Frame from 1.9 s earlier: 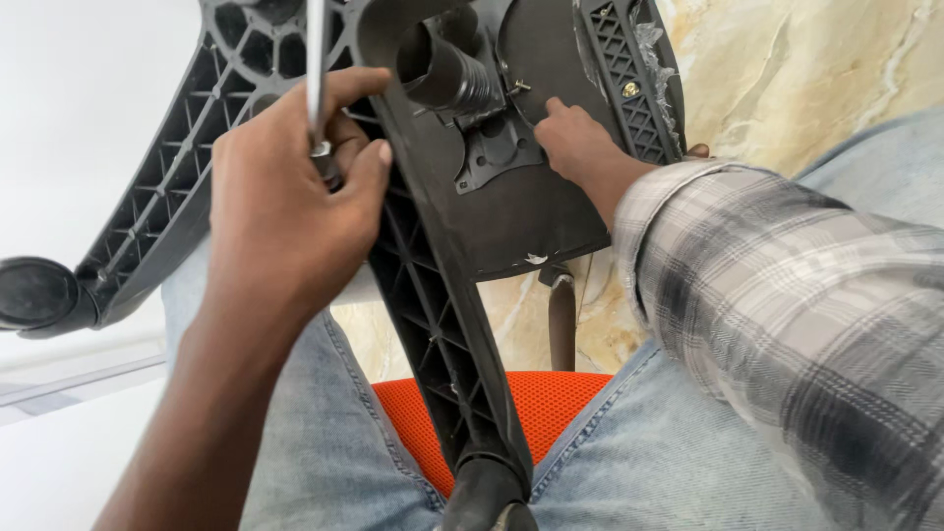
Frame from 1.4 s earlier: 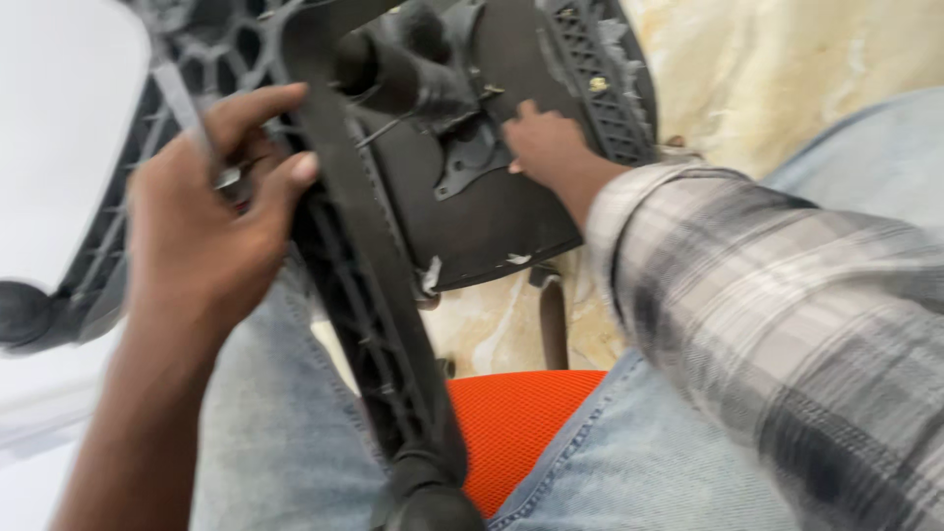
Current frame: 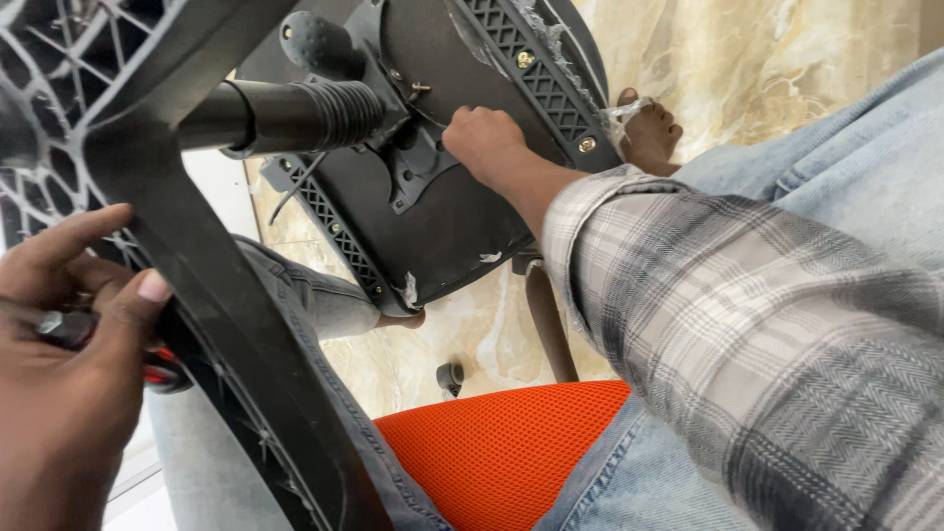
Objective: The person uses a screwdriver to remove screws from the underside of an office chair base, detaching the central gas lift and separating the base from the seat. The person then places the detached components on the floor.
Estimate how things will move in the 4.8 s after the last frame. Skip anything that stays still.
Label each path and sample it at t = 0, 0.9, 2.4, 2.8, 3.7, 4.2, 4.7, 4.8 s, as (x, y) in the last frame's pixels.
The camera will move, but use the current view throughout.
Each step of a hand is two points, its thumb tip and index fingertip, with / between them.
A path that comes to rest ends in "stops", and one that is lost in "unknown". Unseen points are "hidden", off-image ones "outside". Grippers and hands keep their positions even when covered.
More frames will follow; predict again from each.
screwdriver with red and black handle: (74, 330) (71, 321) (87, 312) (86, 324) (83, 313) (66, 325) (89, 317) (84, 323)
black five-leg chair base with gas lift: (125, 148) (120, 133) (128, 132) (125, 143) (114, 157) (98, 169) (109, 162) (105, 163)
left hand: (160, 279)/(117, 228) (158, 273)/(112, 223) (178, 260)/(123, 209) (179, 275)/(131, 219) (167, 274)/(127, 223) (167, 276)/(123, 225) (181, 282)/(143, 222) (171, 284)/(141, 219)
right hand: (480, 147)/(471, 140) (475, 146)/(468, 142) (478, 147)/(469, 137) (464, 144)/(468, 140) (469, 140)/(485, 125) (488, 138)/(473, 136) (486, 129)/(476, 118) (481, 138)/(477, 119)

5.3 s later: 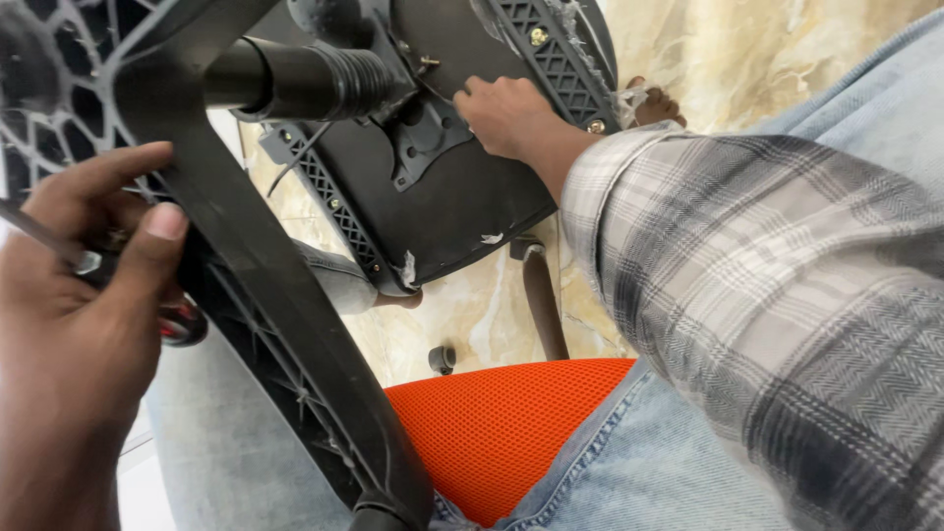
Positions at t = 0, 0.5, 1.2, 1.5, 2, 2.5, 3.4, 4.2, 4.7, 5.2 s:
screwdriver with red and black handle: (91, 265) (85, 253) (101, 243) (96, 245) (102, 251) (93, 247) (95, 254) (113, 237) hidden hidden
black five-leg chair base with gas lift: (140, 96) (142, 95) (159, 89) (155, 91) (151, 97) (145, 98) (146, 116) (134, 85) (170, 56) (210, 59)
left hand: (176, 209)/(157, 161) (163, 188)/(145, 146) (170, 188)/(154, 148) (175, 183)/(156, 144) (177, 191)/(165, 152) (172, 189)/(160, 151) (158, 191)/(162, 164) (130, 192)/(160, 173) (131, 170)/(156, 149) (154, 175)/(177, 154)
right hand: (485, 121)/(476, 103) (467, 124)/(484, 106) (492, 128)/(472, 120) (488, 117)/(482, 106) (479, 120)/(476, 107) (475, 127)/(465, 118) (477, 133)/(475, 120) (480, 106)/(504, 81) (462, 102)/(485, 83) (465, 103)/(487, 86)

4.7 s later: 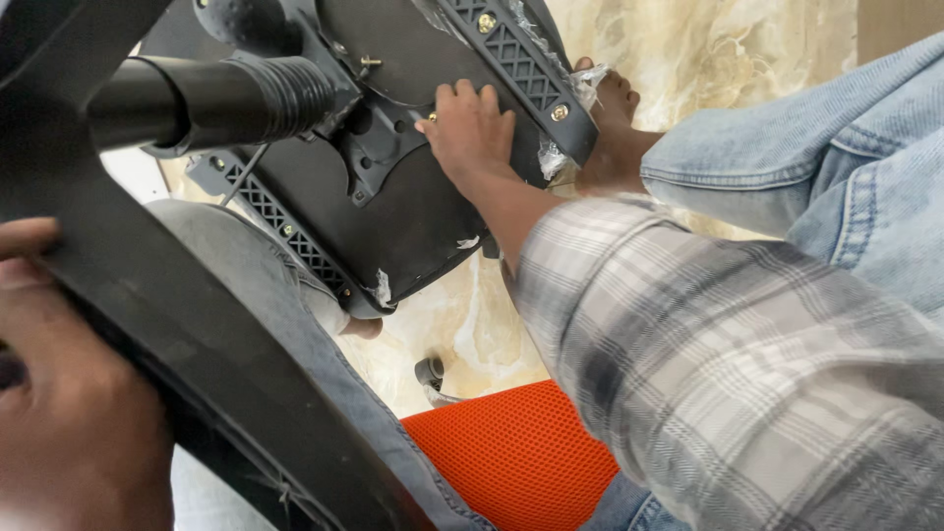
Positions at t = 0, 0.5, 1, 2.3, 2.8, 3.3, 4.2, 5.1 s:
black five-leg chair base with gas lift: (74, 133) (130, 129) (128, 137) hidden hidden (146, 140) (115, 120) (128, 127)
left hand: (31, 277)/(64, 245) (64, 277)/(93, 247) (74, 277)/(106, 247) unknown
right hand: (422, 130)/(446, 109) (426, 130)/(448, 112) (430, 130)/(439, 110) (435, 128)/(440, 112) (442, 134)/(448, 102) (440, 138)/(455, 121) (440, 125)/(425, 110) (441, 129)/(427, 125)

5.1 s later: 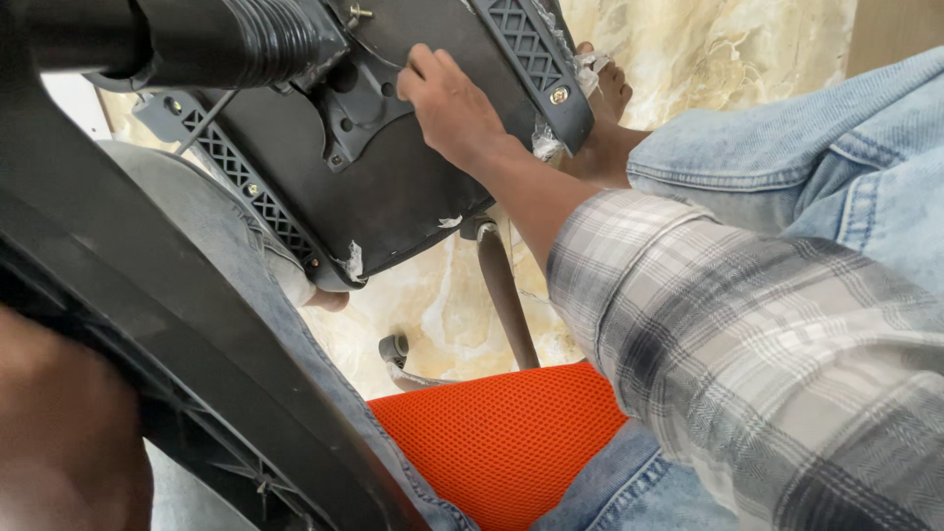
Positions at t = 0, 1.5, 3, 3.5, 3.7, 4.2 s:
black five-leg chair base with gas lift: (52, 81) outside outside outside outside (69, 5)
left hand: outside/(15, 244) outside (84, 509)/(162, 360) outside outside/(11, 22) outside/(88, 2)
right hand: (425, 102)/(409, 97) (370, 99)/(360, 113) (496, 22)/outside (312, 49)/(366, 112) outside (411, 67)/(405, 56)

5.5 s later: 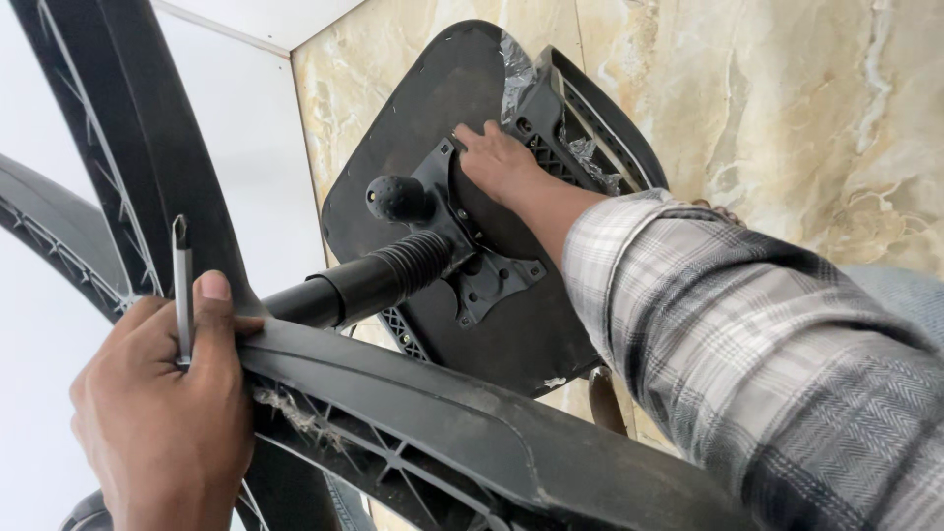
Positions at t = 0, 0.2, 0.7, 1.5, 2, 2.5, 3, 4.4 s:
screwdriver with red and black handle: (184, 317) (195, 314) (190, 326) outside hidden hidden hidden hidden
black five-leg chair base with gas lift: (236, 332) (242, 328) (236, 338) outside stops
left hand: (216, 282)/(242, 338) (222, 282)/(255, 335) (214, 297)/(247, 355) outside unknown
right hand: (493, 170)/(477, 166) (498, 171)/(449, 139) (500, 181)/(487, 169) unknown

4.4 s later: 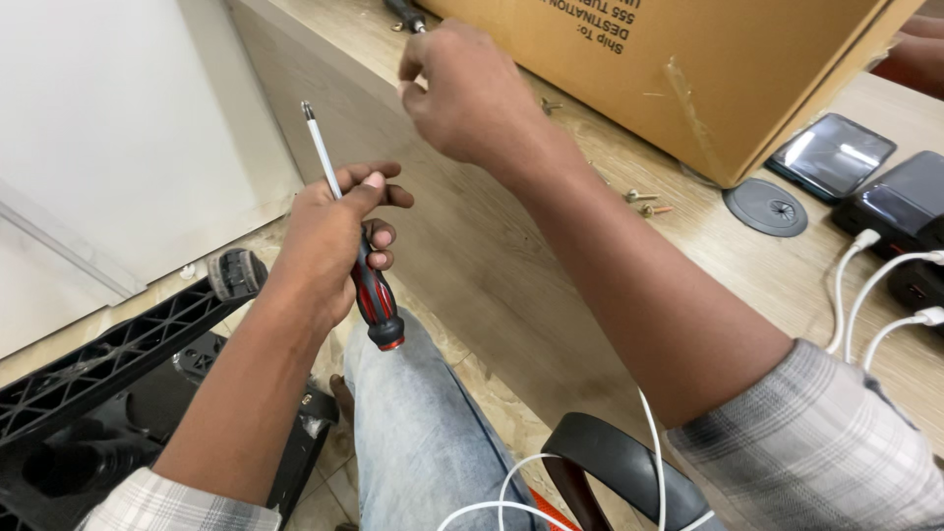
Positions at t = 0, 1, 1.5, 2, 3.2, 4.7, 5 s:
screwdriver with red and black handle: (354, 236) (32, 413) (197, 342) (231, 369) (268, 335) (317, 280) (313, 234)
black five-leg chair base with gas lift: (74, 406) (74, 406) (74, 406) outside (23, 321) outside outside
left hand: (379, 177)/(398, 173) outside outside (108, 435)/(110, 442) outside outside outside
right hand: (415, 94)/(417, 84) (97, 466)/(130, 429) (215, 396)/(232, 394) (243, 413)/(253, 407) (243, 374)/(260, 376) (305, 252)/(275, 264) (284, 204)/(269, 221)

